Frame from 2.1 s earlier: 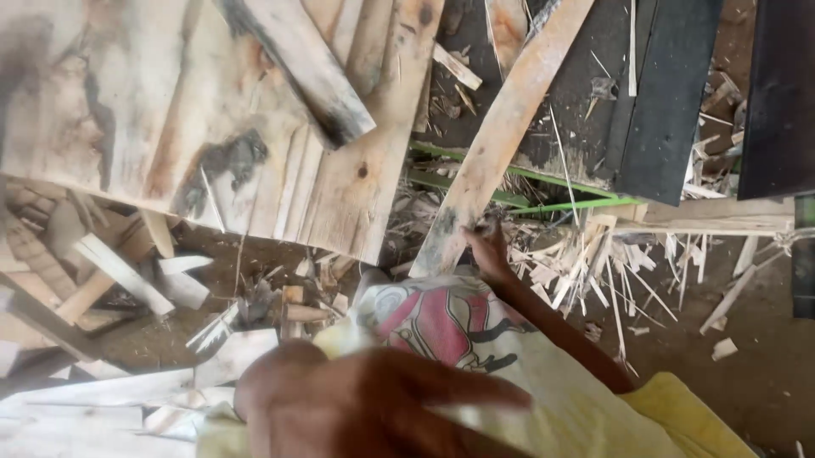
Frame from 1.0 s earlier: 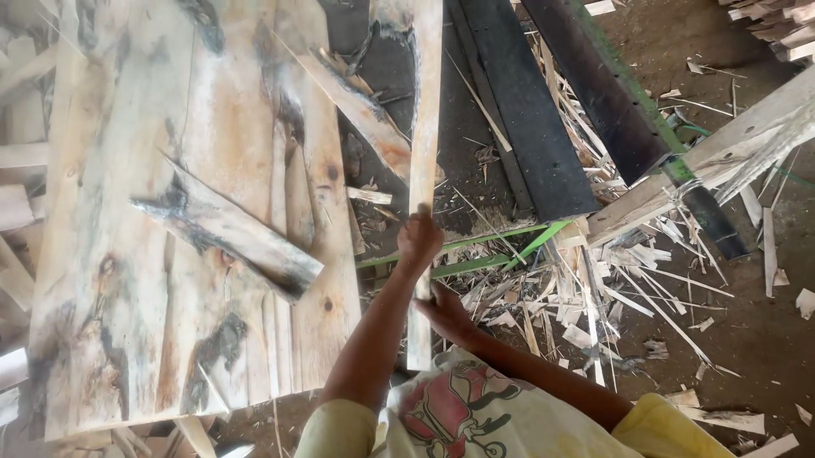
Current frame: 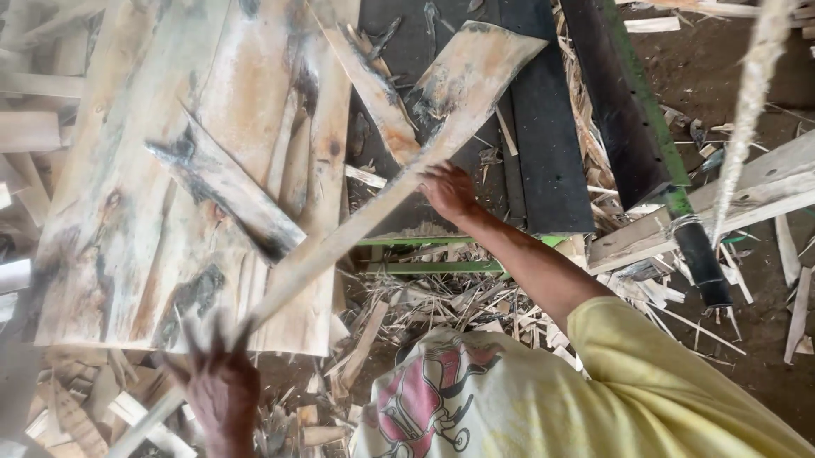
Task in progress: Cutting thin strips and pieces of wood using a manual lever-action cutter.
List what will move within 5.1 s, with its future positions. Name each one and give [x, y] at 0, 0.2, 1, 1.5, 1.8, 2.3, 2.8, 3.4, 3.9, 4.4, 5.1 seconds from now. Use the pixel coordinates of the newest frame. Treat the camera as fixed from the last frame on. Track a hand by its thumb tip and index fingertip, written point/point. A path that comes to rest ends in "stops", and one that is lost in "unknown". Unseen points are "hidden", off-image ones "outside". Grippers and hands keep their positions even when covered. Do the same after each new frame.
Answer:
long pale wood strip: [369, 214] [327, 225] [286, 228] [519, 173] [535, 171] [546, 160] [541, 158] [541, 168] [538, 159] [529, 160] [537, 175]
green cutter lever with blade: [627, 114] [627, 114] [627, 114] [627, 114] [627, 114] [647, 109] [632, 109] [622, 118] [610, 112] [594, 122] [595, 136]
left hand: [240, 342]/[257, 319] [293, 323]/[284, 315] [219, 174]/[224, 157] [496, 195]/[489, 188] [523, 224]/[511, 201] [539, 215]/[523, 190] [537, 207]/[521, 187] [530, 197]/[517, 178] [531, 196]/[517, 175] [526, 195]/[514, 179] [523, 198]/[516, 179]
right hand: [416, 187]/[418, 170] [349, 217]/[355, 212] [482, 283]/[500, 254] [588, 289]/[601, 298] [614, 293]/[624, 296] [662, 265]/[660, 251] [654, 254]/[658, 230] [645, 254]/[648, 229] [642, 249]/[646, 230] [617, 256]/[621, 234] [622, 266]/[622, 248]

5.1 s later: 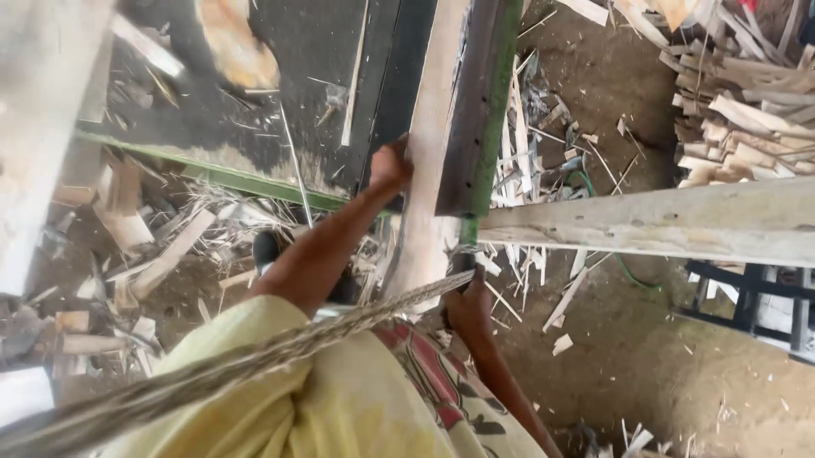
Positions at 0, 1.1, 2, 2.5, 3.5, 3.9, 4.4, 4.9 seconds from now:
long pale wood strip: [430, 127] [429, 129] [444, 79] [463, 49] [417, 72] [328, 60] [336, 84] [376, 61]
green cutter lever with blade: [479, 127] [545, 91] stops
wide wood offcut with dark bark: hidden hidden [507, 231] outside outside stops
thin wood sliver: hidden hidden hidden hidden outside outside outside [393, 156]
left hand: [401, 149]/[406, 120] [411, 142]/[407, 126] [419, 208]/[406, 142] [411, 210]/[413, 170] [339, 203]/[345, 165] [187, 253]/[192, 213] [153, 284]/[155, 258] [237, 222]/[244, 187]
right hand: [450, 281]/[465, 260] [405, 256]/[406, 246] [498, 308]/[511, 295] [334, 133]/[390, 8] [466, 281]/[444, 266] [347, 206]/[370, 174] [393, 15]/outside [327, 136]/[330, 134]

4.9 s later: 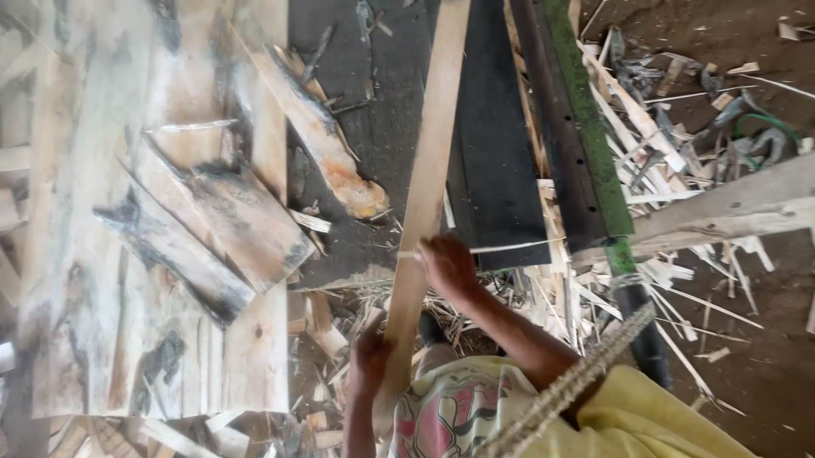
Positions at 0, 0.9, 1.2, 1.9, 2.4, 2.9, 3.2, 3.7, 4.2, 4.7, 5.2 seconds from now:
long pale wood strip: [429, 178] [457, 183] [471, 177] [477, 181] [486, 181] [484, 173] [485, 165] [489, 165] [490, 168] [488, 163] [492, 132]
green cutter lever with blade: [579, 146] [579, 146] [551, 172] [531, 193] [537, 198] [531, 195] [539, 189] [531, 195] [532, 187] [541, 186] [559, 173]
left hand: [391, 347]/[384, 318] [446, 322]/[443, 304] [470, 298]/[461, 279] [477, 262]/[467, 245] [488, 258]/[479, 241] [490, 254]/[481, 240] [487, 228]/[481, 214] [485, 221]/[481, 205] [488, 216]/[485, 201] [489, 229]/[482, 217] [499, 265]/[484, 241]
right hand: [422, 253]/[423, 251] [582, 343]/[562, 329] [582, 354]/[595, 305] [582, 356]/[584, 309] [580, 352]/[584, 307] [573, 342]/[579, 307] [584, 334]/[592, 299] [574, 329]/[580, 295] [579, 315]/[578, 288] [580, 332]/[584, 306] [579, 337]/[589, 309]

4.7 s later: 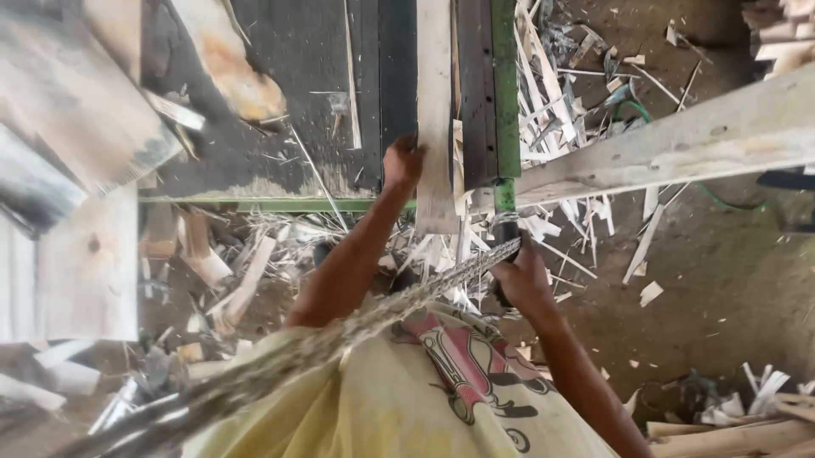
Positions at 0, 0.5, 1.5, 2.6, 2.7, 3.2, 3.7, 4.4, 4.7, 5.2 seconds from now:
long pale wood strip: [434, 76] [446, 34] [453, 69] [442, 87] [440, 97] [442, 83] [401, 55] [428, 74] [425, 84] [428, 75]
green cutter lever with blade: [490, 89] [505, 69] [500, 101] [513, 99] [517, 107] [507, 55] stops
left hand: [421, 154]/[417, 140] [425, 193]/[414, 165] [436, 146]/[432, 119] [426, 184]/[422, 166] [416, 199]/[417, 185] [395, 231]/[395, 221] [389, 217]/[387, 212] [407, 209]/[397, 190] [425, 186]/[416, 174] [422, 148]/[419, 130]
right hand: [492, 266]/[501, 242] [492, 268]/[507, 243] [492, 256]/[508, 231] [504, 253]/[515, 230] [513, 248]/[508, 233] [448, 259]/[444, 260] [485, 309]/[483, 302] [417, 290]/[420, 277] [427, 281]/[429, 285] [437, 290]/[440, 278]

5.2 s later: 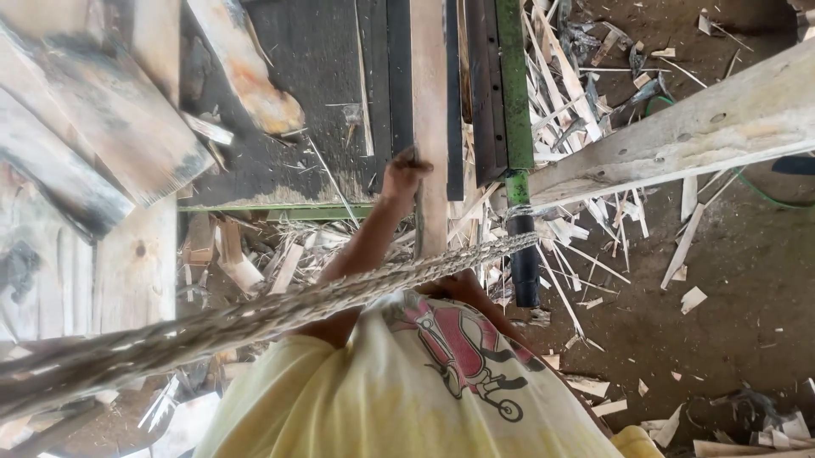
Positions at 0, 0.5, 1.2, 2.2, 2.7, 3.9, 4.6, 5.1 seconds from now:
long pale wood strip: [430, 102] [320, 142] outside hidden hidden hidden hidden hidden
green cutter lever with blade: [500, 89] [500, 89] [500, 89] [500, 89] [500, 89] [500, 89] [492, 115] [485, 121]
orange-stained wood strip: [242, 57] [242, 57] [242, 57] [230, 47] [230, 33] [355, 134] [436, 114] [440, 119]
left hand: [427, 169]/[424, 152] [353, 205]/[351, 192] outside/[5, 315] [170, 309]/[174, 296] [184, 303]/[190, 290] [370, 197]/[368, 183] [421, 195]/[418, 172] [430, 175]/[423, 142]
right hand: [445, 303]/[449, 292] [434, 292]/[430, 273] [12, 340]/outside [264, 145]/[279, 106] [268, 137]/[282, 99] [363, 293]/[365, 268] [531, 294]/[507, 253] [485, 287]/[505, 247]

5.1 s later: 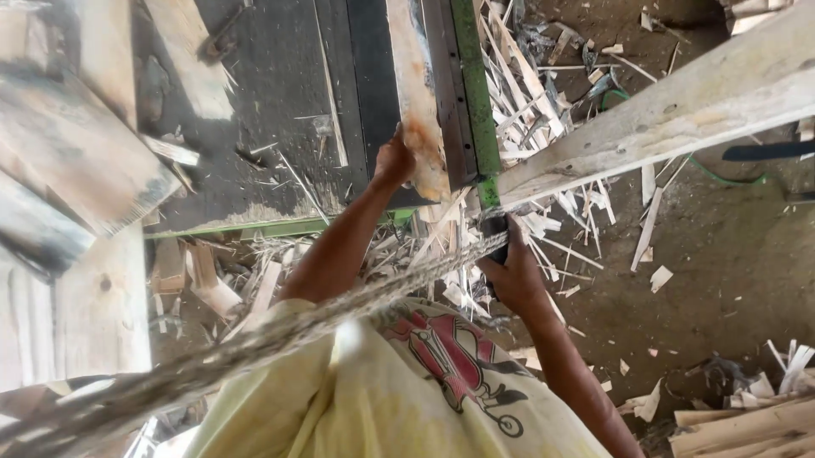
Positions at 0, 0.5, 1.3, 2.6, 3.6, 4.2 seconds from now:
green cutter lever with blade: [465, 89] [471, 96] [450, 99] [464, 86] [450, 87] [448, 95]
orange-stained wood strip: [416, 95] [423, 102] [389, 104] [293, 118] [281, 97] [257, 96]
left hand: [412, 154]/[401, 121] [411, 150]/[402, 120] [383, 161]/[381, 145] [282, 136]/[297, 101] [284, 114]/[261, 95] [291, 104]/[278, 97]
right hand: [481, 259]/[498, 217] [492, 257]/[512, 206] [470, 256]/[482, 223] [490, 245]/[491, 217] [467, 249]/[476, 226] [464, 250]/[470, 228]

